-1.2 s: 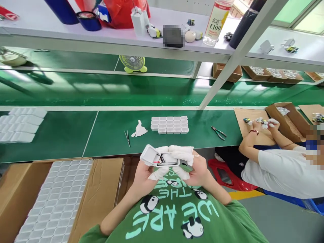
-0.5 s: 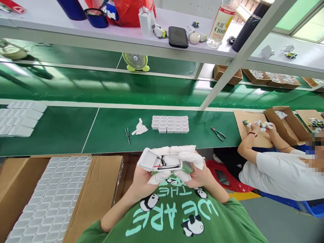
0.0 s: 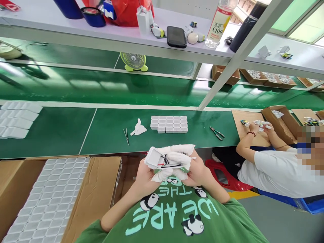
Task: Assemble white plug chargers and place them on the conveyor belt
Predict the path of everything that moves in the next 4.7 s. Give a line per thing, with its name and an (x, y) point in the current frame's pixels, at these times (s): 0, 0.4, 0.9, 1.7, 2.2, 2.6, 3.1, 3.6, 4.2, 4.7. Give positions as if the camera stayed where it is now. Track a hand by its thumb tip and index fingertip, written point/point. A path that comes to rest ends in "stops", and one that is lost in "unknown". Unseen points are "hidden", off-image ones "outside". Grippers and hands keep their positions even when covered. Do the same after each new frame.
white plug charger with wired cap: (162, 160) (168, 153) (175, 148) (205, 93) (186, 99) (159, 130) hidden (146, 28) outside outside
left hand: (174, 172)/(172, 160) (172, 173)/(164, 143) (176, 157)/(169, 138) (152, 144)/(153, 135) (162, 136)/(165, 120) (147, 125)/(150, 105) (120, 126)/(123, 115) unknown
right hand: (169, 172)/(164, 156) (177, 162)/(176, 148) (180, 141)/(174, 142) (202, 135)/(202, 133) (189, 127)/(188, 126) (159, 106)/(154, 111) (163, 110)/(165, 109) (171, 107)/(174, 102) (186, 134)/(183, 126) (187, 132)/(183, 126)

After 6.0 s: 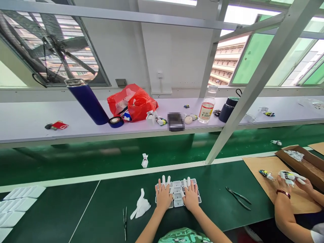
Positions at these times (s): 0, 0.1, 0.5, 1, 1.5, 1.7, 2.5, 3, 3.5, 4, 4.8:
left hand: (169, 194)/(169, 186) (169, 194)/(169, 186) (169, 196)/(169, 188) (160, 189)/(165, 183) (158, 187)/(167, 183) (158, 186)/(168, 182) (159, 184)/(171, 181) (161, 186)/(169, 182) (161, 213)/(163, 202) (164, 204)/(165, 193) (168, 207)/(168, 196)
right hand: (184, 194)/(183, 186) (184, 195)/(183, 187) (185, 196)/(183, 187) (183, 188)/(182, 180) (189, 183)/(181, 185) (189, 182)/(181, 185) (189, 182)/(181, 183) (190, 184)/(185, 181) (194, 207)/(190, 201) (192, 201)/(188, 194) (187, 206)/(184, 196)

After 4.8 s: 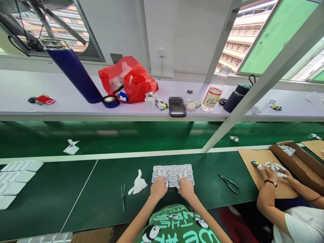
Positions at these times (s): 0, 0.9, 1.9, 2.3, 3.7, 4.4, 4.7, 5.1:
left hand: (164, 187)/(164, 178) (164, 177)/(163, 173) (165, 178)/(163, 172) (166, 182)/(164, 171) (161, 182)/(165, 172) (162, 179)/(165, 172) (163, 182)/(165, 172) (163, 182)/(166, 172)
right hand: (181, 187)/(180, 179) (182, 178)/(182, 172) (183, 177)/(183, 172) (184, 185)/(182, 174) (188, 184)/(185, 178) (186, 184)/(183, 175) (187, 183)/(183, 176) (186, 183)/(182, 171)

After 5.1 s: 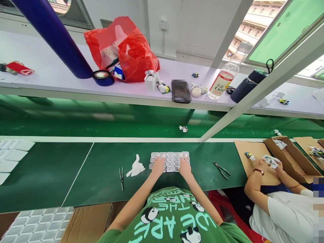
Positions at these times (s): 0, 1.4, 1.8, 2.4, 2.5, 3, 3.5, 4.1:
left hand: (161, 167)/(164, 158) (151, 169)/(150, 160) (154, 166)/(153, 158) (151, 163)/(146, 155) (153, 159)/(150, 152) (155, 159)/(151, 151) (157, 161)/(155, 153) (163, 169)/(163, 162)
right hand: (183, 169)/(180, 158) (185, 162)/(184, 158) (187, 159)/(187, 153) (190, 161)/(191, 156) (188, 159)/(188, 154) (187, 158)/(187, 153) (187, 160)/(184, 154) (185, 164)/(181, 158)

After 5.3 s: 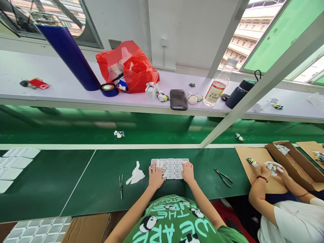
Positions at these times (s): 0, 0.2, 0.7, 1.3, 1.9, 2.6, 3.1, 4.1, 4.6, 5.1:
left hand: (163, 175)/(162, 168) (163, 175)/(162, 169) (170, 179)/(168, 166) (171, 180)/(171, 166) (170, 180)/(169, 164) (160, 180)/(163, 165) (162, 180)/(164, 165) (158, 183)/(158, 184) (150, 177)/(154, 162) (150, 175)/(155, 162)
right hand: (183, 170)/(182, 166) (183, 170)/(182, 166) (181, 176)/(181, 165) (180, 181)/(177, 166) (187, 179)/(183, 163) (188, 180)/(183, 164) (188, 179)/(183, 164) (189, 179)/(188, 177) (191, 179)/(195, 172) (192, 183)/(194, 175)

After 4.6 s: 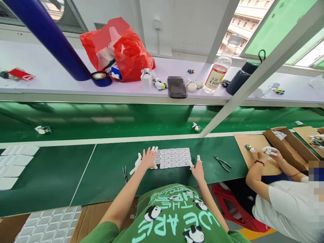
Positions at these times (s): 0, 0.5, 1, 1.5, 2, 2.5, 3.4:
empty white charger shell: (156, 161) (156, 161) (156, 161) (156, 163) (156, 167) (153, 168) (150, 170)
circuit board with white plug cap: (196, 127) (196, 127) (196, 127) (184, 120) (181, 118) (171, 118) (142, 124)
left hand: (153, 166)/(156, 153) (153, 165)/(157, 152) (155, 169)/(157, 160) (156, 177)/(156, 167) (155, 177)/(155, 169) (153, 176)/(153, 170) (154, 173)/(148, 168)
right hand: (193, 166)/(196, 160) (193, 170)/(195, 163) (193, 160)/(193, 153) (184, 135)/(184, 130) (177, 136)/(178, 131) (169, 132)/(170, 128) (156, 137)/(154, 133)

